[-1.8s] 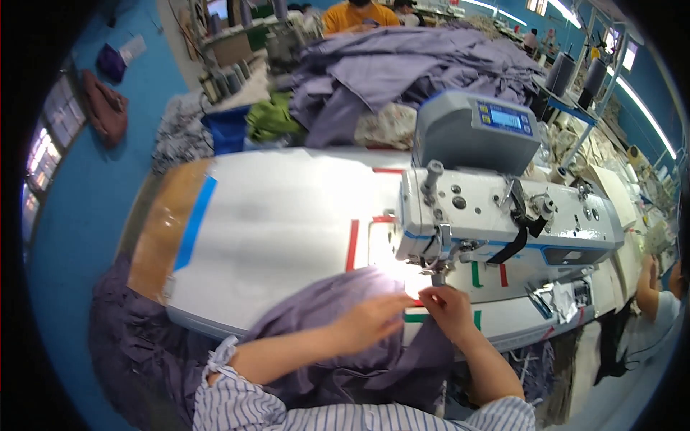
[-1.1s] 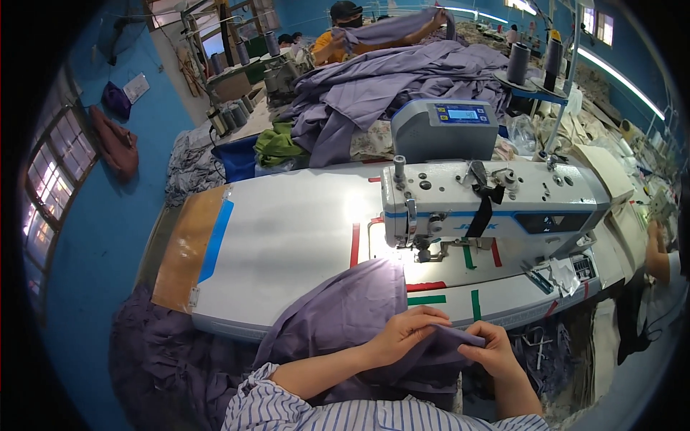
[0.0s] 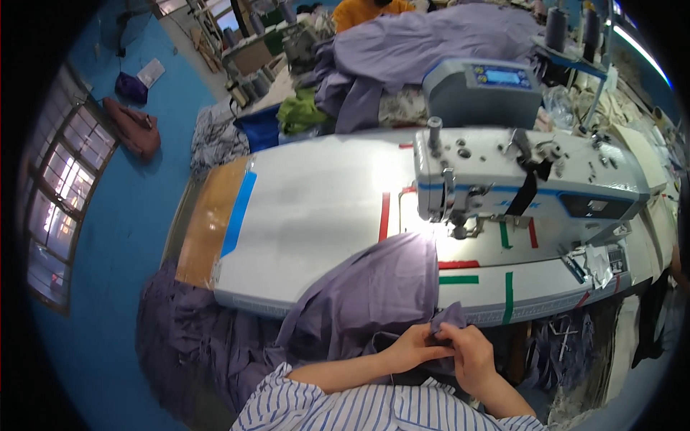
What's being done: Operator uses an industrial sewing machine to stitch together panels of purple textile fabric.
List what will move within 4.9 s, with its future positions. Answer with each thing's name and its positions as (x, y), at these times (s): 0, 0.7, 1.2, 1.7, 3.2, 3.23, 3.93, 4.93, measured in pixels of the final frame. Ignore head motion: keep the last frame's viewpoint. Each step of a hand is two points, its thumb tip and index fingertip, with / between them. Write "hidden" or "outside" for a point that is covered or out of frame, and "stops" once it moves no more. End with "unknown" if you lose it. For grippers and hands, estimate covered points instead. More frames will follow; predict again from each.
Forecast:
purple fabric piece: (375, 302) (376, 297) (392, 296) (386, 292) (395, 281) (397, 284) (379, 272) (393, 284)
left hand: (449, 350)/(455, 335) (424, 330)/(433, 328) (395, 266)/(403, 271) (400, 266)/(402, 272) (413, 264)/(419, 269) (415, 266)/(420, 272) (421, 263)/(418, 271) (418, 278)/(421, 276)
right hand: (452, 346)/(445, 327) (429, 353)/(425, 339) (458, 308)/(448, 313) (470, 286)/(464, 293) (489, 264)/(499, 245) (486, 262)/(497, 238) (405, 333)/(414, 316) (442, 274)/(440, 277)

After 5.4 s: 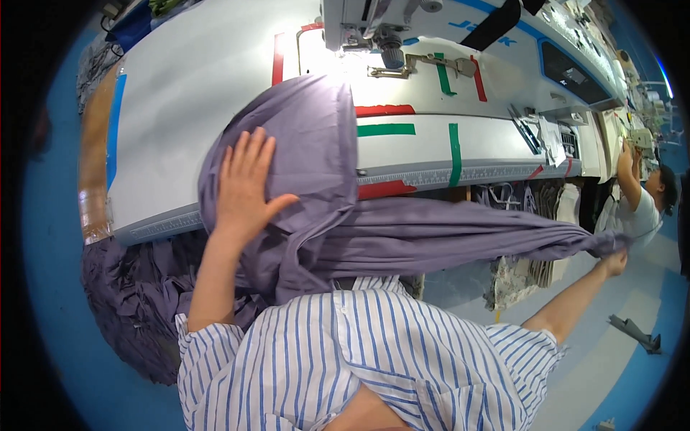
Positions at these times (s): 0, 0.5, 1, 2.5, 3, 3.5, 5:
purple fabric piece: (318, 205) (334, 188) (323, 188) (318, 192) (316, 192) (321, 190) (333, 182)
left hand: (289, 191)/(268, 135) (385, 241)/(392, 178) (383, 194)/(385, 198) (365, 213)/(369, 206) (392, 289)/(394, 275) (339, 107)/(355, 98) (332, 127)/(347, 103)
right hand: (626, 227)/(624, 223) (481, 209)/(474, 202) (414, 203)/(418, 201) (374, 220)/(379, 201) (434, 150)/(438, 144) (375, 155)/(377, 147) (366, 106)/(365, 100)

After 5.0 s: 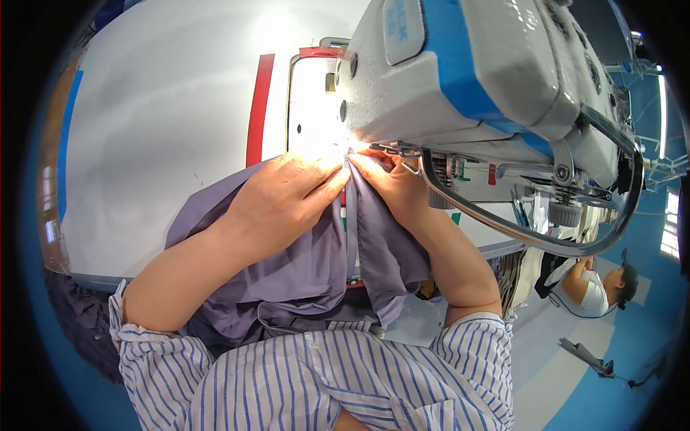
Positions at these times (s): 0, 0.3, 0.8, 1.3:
left hand: (320, 197)/(343, 172) (322, 198)/(343, 173) (325, 212)/(349, 173) (324, 215)/(348, 180)

